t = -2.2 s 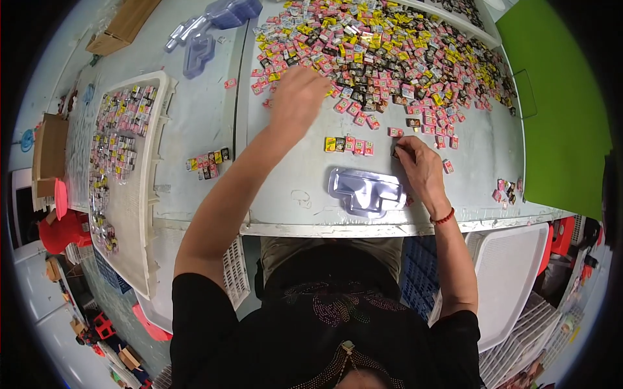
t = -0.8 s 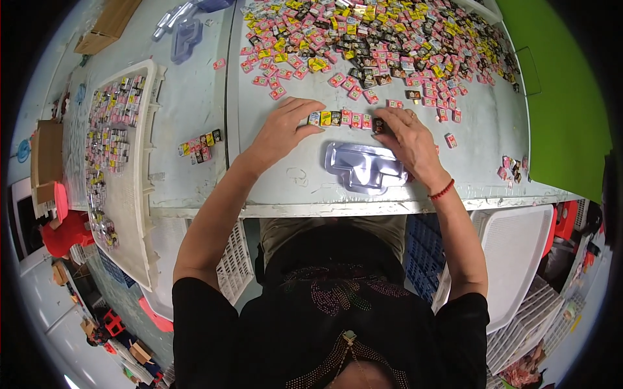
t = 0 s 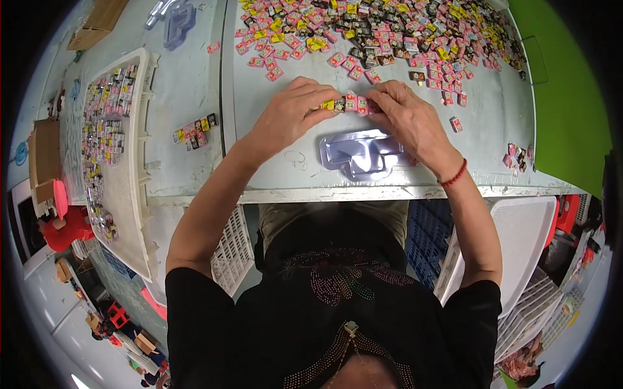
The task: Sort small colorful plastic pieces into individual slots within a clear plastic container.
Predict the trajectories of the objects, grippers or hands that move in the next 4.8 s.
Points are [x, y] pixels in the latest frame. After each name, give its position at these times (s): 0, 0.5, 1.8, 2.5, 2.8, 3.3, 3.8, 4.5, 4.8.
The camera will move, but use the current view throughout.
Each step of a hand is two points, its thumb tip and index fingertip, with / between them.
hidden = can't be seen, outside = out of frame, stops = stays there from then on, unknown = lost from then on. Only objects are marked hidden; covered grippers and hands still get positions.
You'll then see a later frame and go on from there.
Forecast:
clear plastic blister tray: [364, 154] [364, 154] [374, 148] [375, 150] [376, 149] [387, 149] [383, 148] [365, 147] [364, 149]
row of yellow, black and pink pieces: [350, 103] [358, 145] [367, 142] [369, 145] [367, 142] [380, 138] [383, 141] [365, 141] [364, 142]
small black piece: [373, 106] [379, 145] hidden [390, 141] [389, 139] hidden hidden [387, 144] [386, 149]
left hand: [331, 116]/[335, 95] [340, 159]/[341, 146] [360, 171]/[368, 143] [364, 156]/[361, 134] [364, 154]/[359, 130] [382, 158]/[390, 137] [379, 153]/[385, 137] [355, 158]/[356, 125] [353, 151]/[355, 121]
right hand: [374, 115]/[369, 94] [383, 153]/[378, 133] [381, 164]/[379, 140] [403, 148]/[408, 134] [399, 149]/[403, 135] [405, 147]/[408, 134] [397, 149]/[396, 136] [385, 154]/[386, 132] [384, 157]/[388, 134]

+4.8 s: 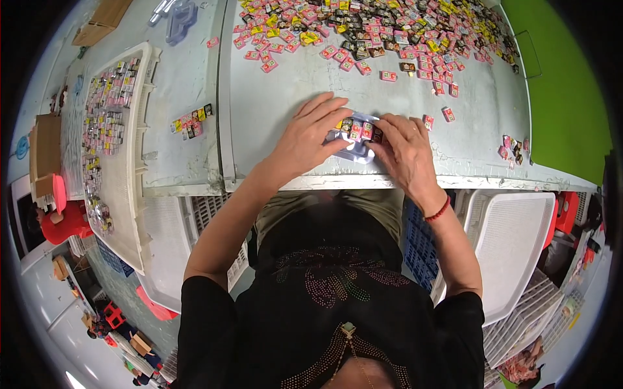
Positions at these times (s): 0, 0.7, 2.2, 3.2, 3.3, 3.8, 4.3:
small yellow piece: hidden hidden [324, 72] [303, 98] [300, 97] [353, 145] hidden
small black piece: hidden hidden hidden [410, 128] [409, 130] [395, 134] hidden
left hand: [344, 140]/[346, 109] [359, 160]/[360, 112] [327, 81]/[319, 67] [301, 106]/[300, 96] [298, 105]/[296, 95] [344, 155]/[350, 142] [343, 154]/[348, 141]
right hand: [376, 146]/[379, 122] [358, 170]/[366, 120] [364, 70]/[364, 53] [411, 135]/[414, 118] [411, 137]/[413, 119] [394, 139]/[401, 122] [360, 157]/[366, 146]

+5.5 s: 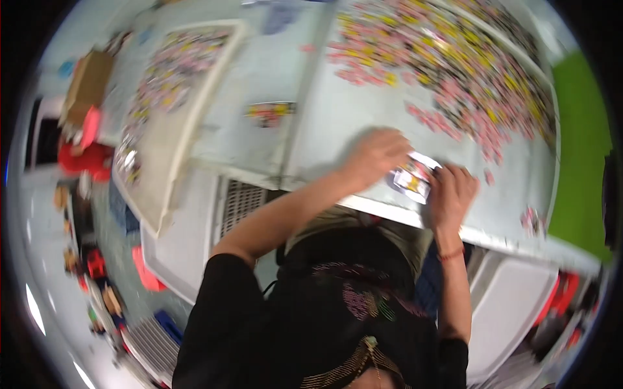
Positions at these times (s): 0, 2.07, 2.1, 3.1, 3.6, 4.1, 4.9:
small yellow piece: [390, 79] [390, 79] [390, 79] [393, 89] [394, 81] [392, 104] hidden
pair of small pink pieces: hidden hidden hidden [383, 101] [389, 98] [373, 112] [376, 121]
left hand: [399, 165]/[406, 156] [365, 98]/[365, 86] [369, 94]/[370, 82] [385, 107]/[385, 89] [392, 102]/[391, 86] [375, 116]/[380, 101] [398, 124]/[401, 109]
right hand: [433, 177]/[440, 170] [414, 109]/[414, 102] [420, 108]/[420, 102] [399, 96]/[400, 87] [395, 86]/[396, 79] [395, 100]/[396, 97] [460, 136]/[461, 126]

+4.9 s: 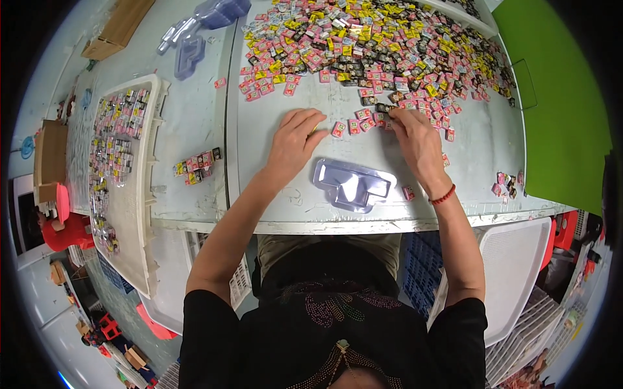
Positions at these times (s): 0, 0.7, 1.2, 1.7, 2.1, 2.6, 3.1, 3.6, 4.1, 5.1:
small yellow piece: hidden hidden [313, 128] [312, 120] [359, 123] [349, 132] [348, 130] [335, 135] [328, 137] [337, 140]
small black piece: hidden [381, 103] [330, 135] [331, 138] [331, 138] [331, 138] [331, 138] [327, 140] [322, 145] [327, 150]
left hand: [324, 134]/[322, 118] [348, 89]/[350, 77] [291, 143]/[284, 127] [299, 150]/[295, 127] [323, 146]/[327, 125] [314, 147]/[320, 129] [322, 130]/[316, 120] [302, 157]/[301, 130] [309, 153]/[312, 134] [313, 152]/[313, 136]
right hand: [395, 124]/[394, 112] [384, 108]/[381, 94] [329, 141]/[332, 128] [323, 120]/[314, 113] [363, 131]/[361, 115] [354, 139]/[354, 124] [352, 138]/[354, 124] [337, 141]/[340, 128] [331, 145]/[332, 129] [391, 98]/[399, 96]

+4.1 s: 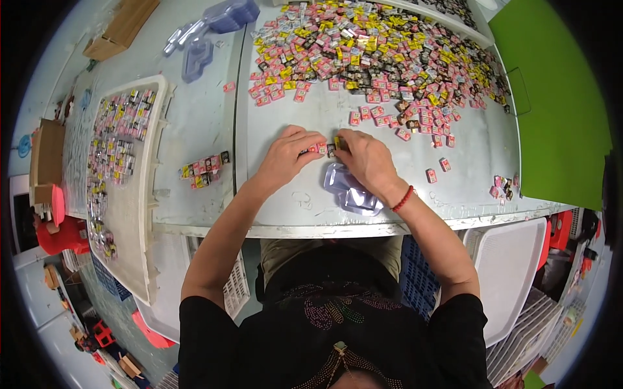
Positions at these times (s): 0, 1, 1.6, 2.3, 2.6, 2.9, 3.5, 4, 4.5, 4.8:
small white piece: hidden hidden hidden hidden [296, 106] [296, 143] hidden hidden hidden hidden
small gray piece: hidden hidden hidden hidden hidden hidden [384, 133] [364, 143] [367, 142] [363, 140]
left hand: [317, 158]/[321, 139] [322, 157]/[323, 141] [406, 85]/[404, 77] [421, 61]/[418, 58] [309, 106]/[307, 97] [298, 146]/[294, 137] [328, 159]/[336, 136] [331, 160]/[339, 135] [345, 155]/[354, 135] [348, 155]/[349, 130]
right hand: [340, 150]/[341, 135] [396, 106]/[404, 104] [405, 101]/[411, 99] [407, 100]/[410, 97] [405, 98]/[410, 96] [411, 98]/[414, 93] [387, 140]/[385, 128] [370, 149]/[365, 134] [374, 149]/[368, 130] [368, 149]/[361, 129]

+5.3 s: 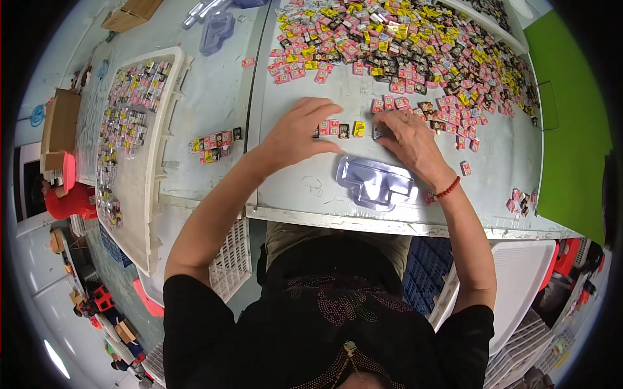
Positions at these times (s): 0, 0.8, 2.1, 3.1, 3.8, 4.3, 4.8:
small yellow piece: [359, 128] [357, 123] [366, 118] [367, 114] [364, 130] stops
left hand: [335, 144]/[340, 112] [321, 139]/[324, 115] [360, 139]/[367, 108] [350, 137]/[361, 113] [361, 147]/[373, 119] [316, 143]/[319, 113] [339, 141]/[347, 111]
right hand: [382, 139]/[379, 119] [362, 143]/[356, 113] [385, 138]/[383, 112] [377, 120]/[374, 108] [386, 143]/[384, 121] [376, 129]/[382, 116] [371, 143]/[367, 116]

